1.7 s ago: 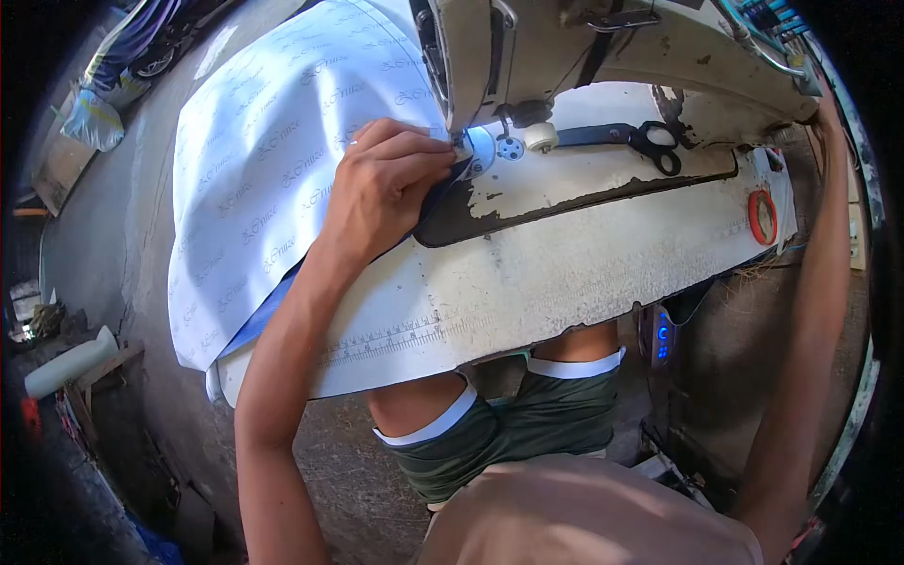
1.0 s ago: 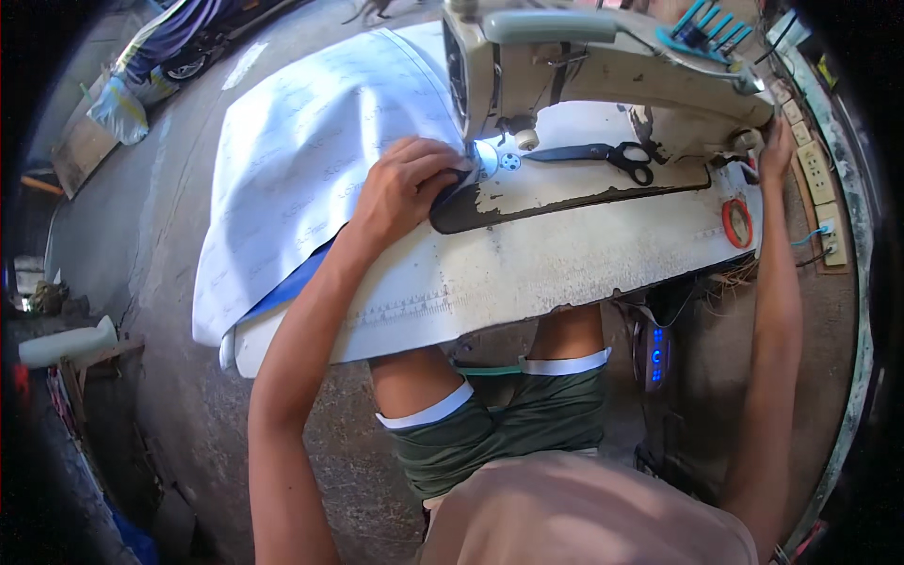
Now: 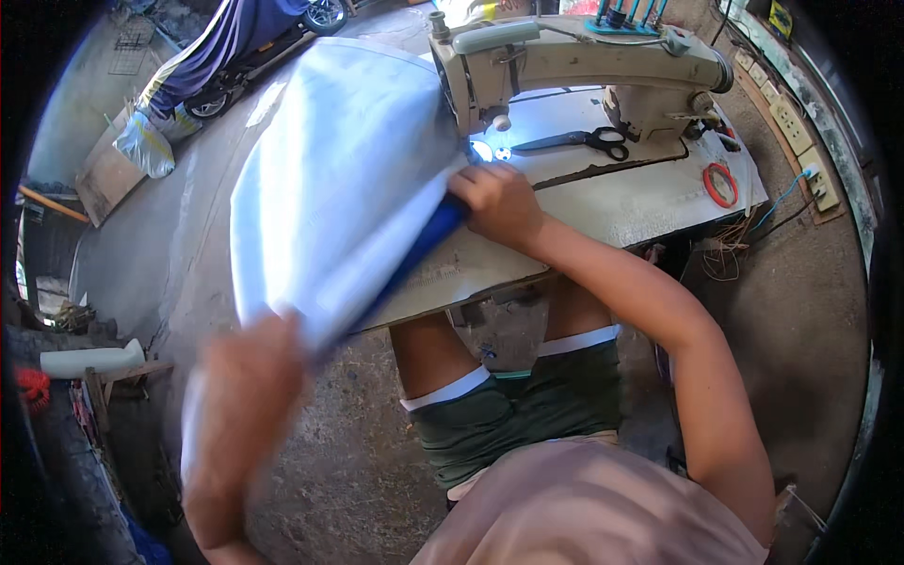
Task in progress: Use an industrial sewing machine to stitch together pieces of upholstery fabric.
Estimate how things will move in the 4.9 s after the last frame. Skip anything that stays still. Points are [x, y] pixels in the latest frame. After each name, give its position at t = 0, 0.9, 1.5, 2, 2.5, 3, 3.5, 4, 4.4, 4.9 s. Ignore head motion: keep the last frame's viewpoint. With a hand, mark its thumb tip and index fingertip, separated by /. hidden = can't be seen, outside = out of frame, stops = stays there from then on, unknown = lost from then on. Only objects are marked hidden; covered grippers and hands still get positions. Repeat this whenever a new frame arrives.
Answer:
blue upholstery fabric with white printed backing: [346, 191] [390, 233] [394, 235] [399, 222] [395, 225] [377, 212] [376, 222] stops
left hand: [280, 343]/[270, 347] [405, 145]/[407, 151] [435, 163]/[432, 174] [431, 125]/[426, 149] [438, 135]/[428, 156] [450, 193]/[452, 186] [469, 210]/[469, 192] [476, 216]/[469, 205] stops
right hand: [463, 201]/[454, 185] [481, 232]/[471, 200] [488, 245]/[476, 199] [465, 179]/[460, 171] [480, 202]/[475, 186] [481, 246]/[479, 227] [488, 149]/[492, 148] [478, 151]/[479, 148] [497, 184]/[481, 172] [503, 190]/[479, 173]

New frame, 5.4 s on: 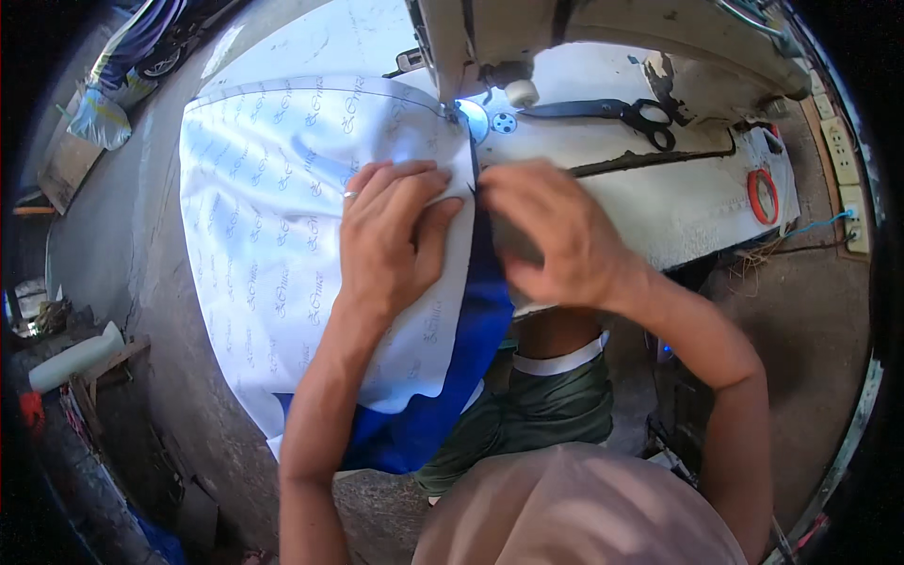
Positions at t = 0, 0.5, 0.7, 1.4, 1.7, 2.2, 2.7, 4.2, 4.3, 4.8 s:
blue upholstery fabric with white printed backing: [314, 247] [322, 252] [322, 250] [312, 277] [344, 318] [351, 394] [432, 500] outside [476, 563] [475, 534]
left hand: [448, 206]/[449, 187] [465, 209]/[468, 192] [474, 207]/[476, 193] [413, 266]/[421, 240] [383, 437]/[340, 411] [332, 471]/[327, 467] outside/[497, 564] outside outside outside/[538, 556]
right hand: [507, 238]/[477, 207] [508, 260]/[488, 243] [503, 258]/[487, 245] [516, 286]/[500, 269] [473, 410]/[479, 397] [436, 468]/[410, 455] [512, 547]/[501, 517] outside/[511, 561] [518, 564]/[515, 557] [526, 560]/[522, 555]

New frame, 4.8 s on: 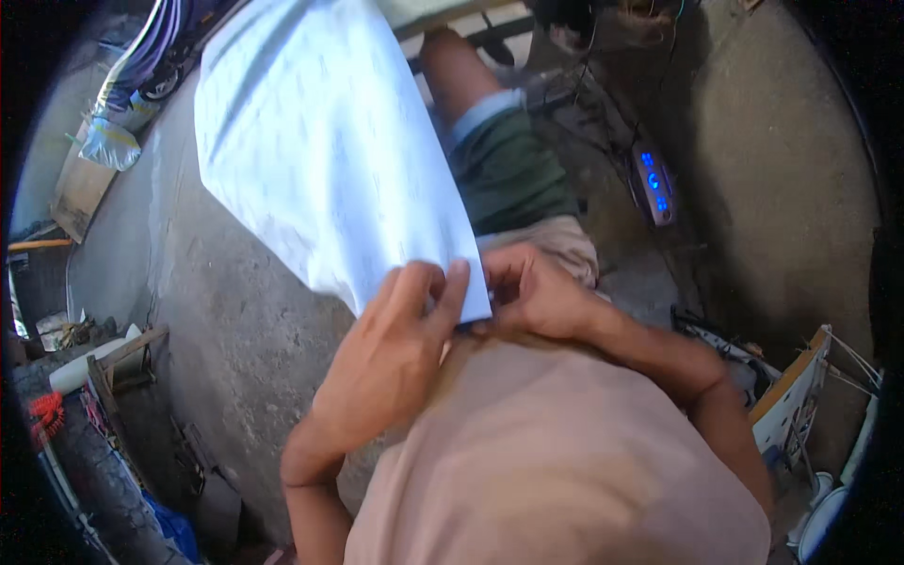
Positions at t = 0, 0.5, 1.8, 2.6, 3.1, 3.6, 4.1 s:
blue upholstery fabric with white printed backing: [339, 148] [324, 121] [307, 63] [304, 51] [298, 42] [294, 41] [285, 40]
left hand: [440, 328]/[469, 266] [360, 41]/[356, 19] [357, 31]/[362, 20] [348, 13]/[351, 2] [351, 37]/[354, 18] [358, 55]/[364, 34] [347, 27]/[357, 26]
right hand: [479, 332]/[461, 303] [449, 31]/[421, 16] [394, 47]/[398, 42] [390, 23]/[394, 21] [406, 42]/[396, 31] [395, 48]/[379, 25] [403, 52]/[390, 37]

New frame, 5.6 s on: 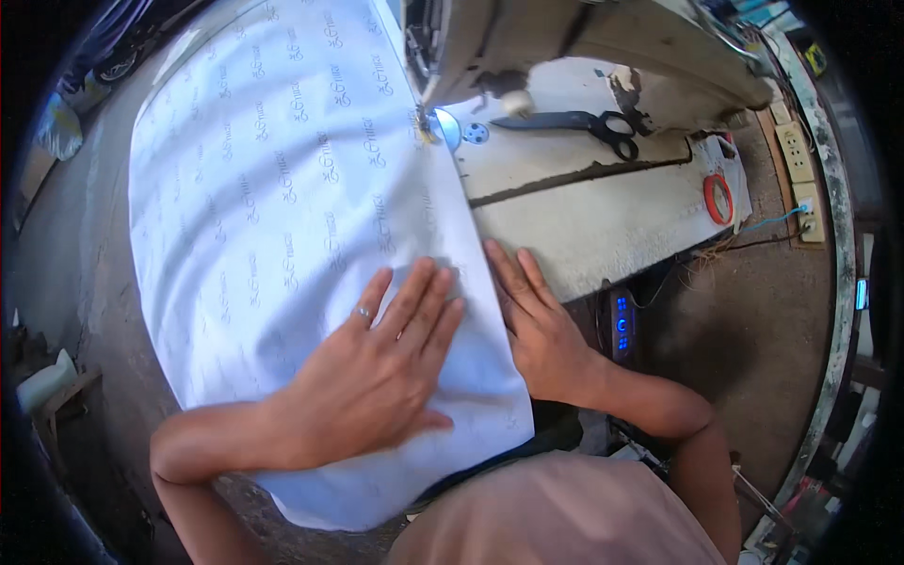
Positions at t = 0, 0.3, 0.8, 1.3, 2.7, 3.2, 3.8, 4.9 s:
blue upholstery fabric with white printed backing: [311, 233] [301, 238] [297, 218] [287, 186] [307, 215] [332, 258] [358, 273] [344, 273]
left hand: [444, 379]/[463, 301] [432, 371]/[446, 305] [430, 298]/[432, 242] [422, 269]/[430, 222] [439, 360]/[462, 302] [454, 393]/[475, 346] [417, 386]/[470, 356] [428, 399]/[457, 362]
right hand: [493, 326]/[481, 286] [491, 334]/[484, 312] [490, 332]/[486, 315] [489, 307]/[480, 288] [483, 359]/[480, 342] [496, 371]/[496, 355] [457, 366]/[459, 340] [429, 415]/[433, 379]

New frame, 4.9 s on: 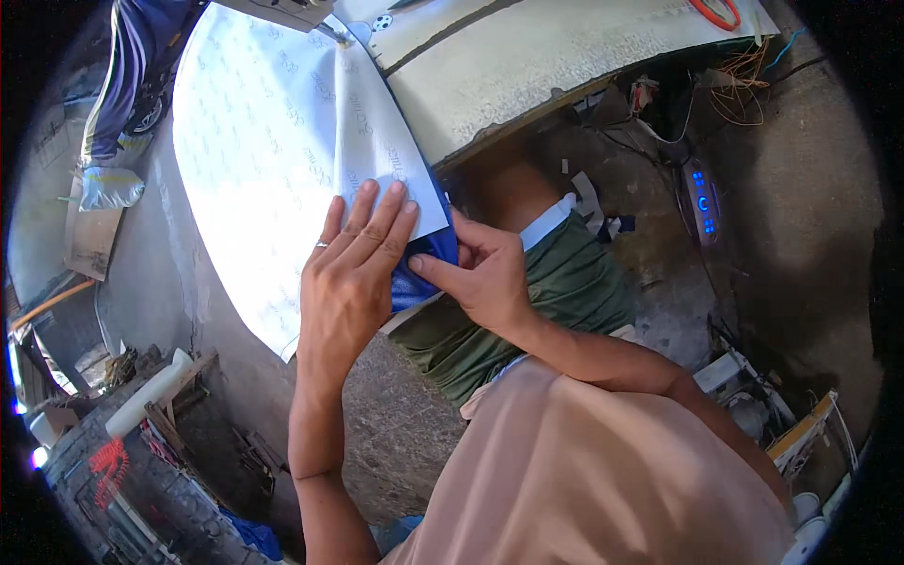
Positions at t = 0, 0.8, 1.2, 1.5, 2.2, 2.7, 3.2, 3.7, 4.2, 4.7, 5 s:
blue upholstery fabric with white printed backing: [297, 155] [284, 146] [290, 137] [276, 128] [268, 128] [264, 124] [258, 112] [268, 139] [260, 149] [238, 124] [244, 122]
left hand: [397, 247]/[414, 206] [342, 210]/[334, 150] [393, 211]/[394, 161] [391, 185]/[388, 132] [370, 196]/[387, 116] [353, 153]/[371, 96] [335, 107]/[352, 67] [216, 326]/[301, 239] outside [346, 152]/[326, 116] [363, 146]/[355, 131]
right hand: [419, 273]/[420, 236] [450, 166]/[435, 157] [454, 187]/[445, 170] [458, 196]/[447, 180] [457, 178]/[436, 168] [439, 139]/[417, 131] [418, 96]/[389, 92] [412, 87]/[389, 78] [410, 82]/[392, 74] [402, 93]/[386, 95] [414, 122]/[398, 115]

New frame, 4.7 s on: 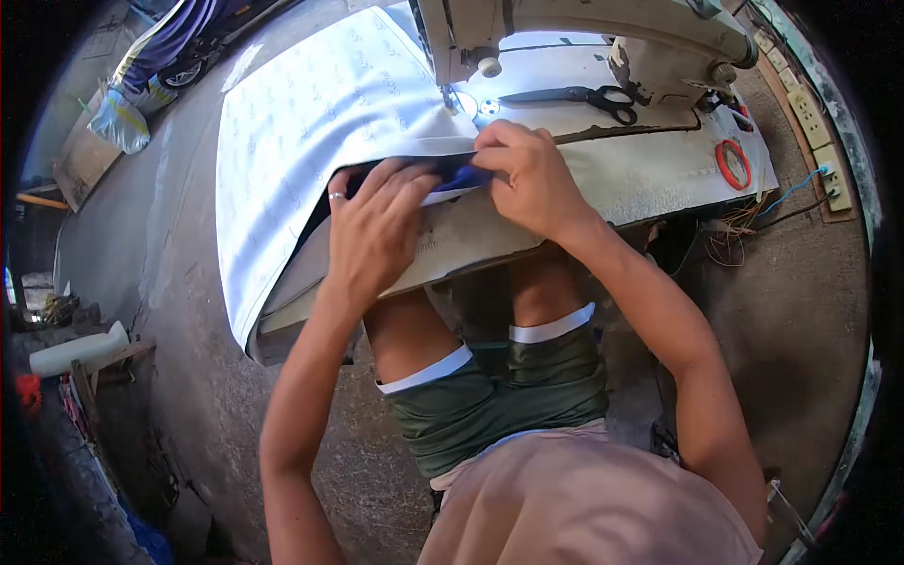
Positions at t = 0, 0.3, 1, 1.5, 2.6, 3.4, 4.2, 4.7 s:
blue upholstery fabric with white printed backing: [332, 134] [338, 136] [347, 148] [339, 144] [335, 132] [336, 125] [331, 121] [325, 123]
left hand: [423, 213]/[423, 173] [448, 215]/[444, 199] [445, 215]/[460, 191] [445, 212]/[465, 191] [444, 160]/[455, 149] [446, 167]/[456, 158] [438, 137]/[448, 134] [431, 127]/[440, 123]
right hand: [487, 180]/[473, 176] [488, 210]/[476, 198] [485, 230]/[481, 216] [487, 227]/[479, 210] [493, 180]/[480, 169] [492, 187]/[479, 171] [489, 182]/[470, 139] [508, 174]/[493, 135]

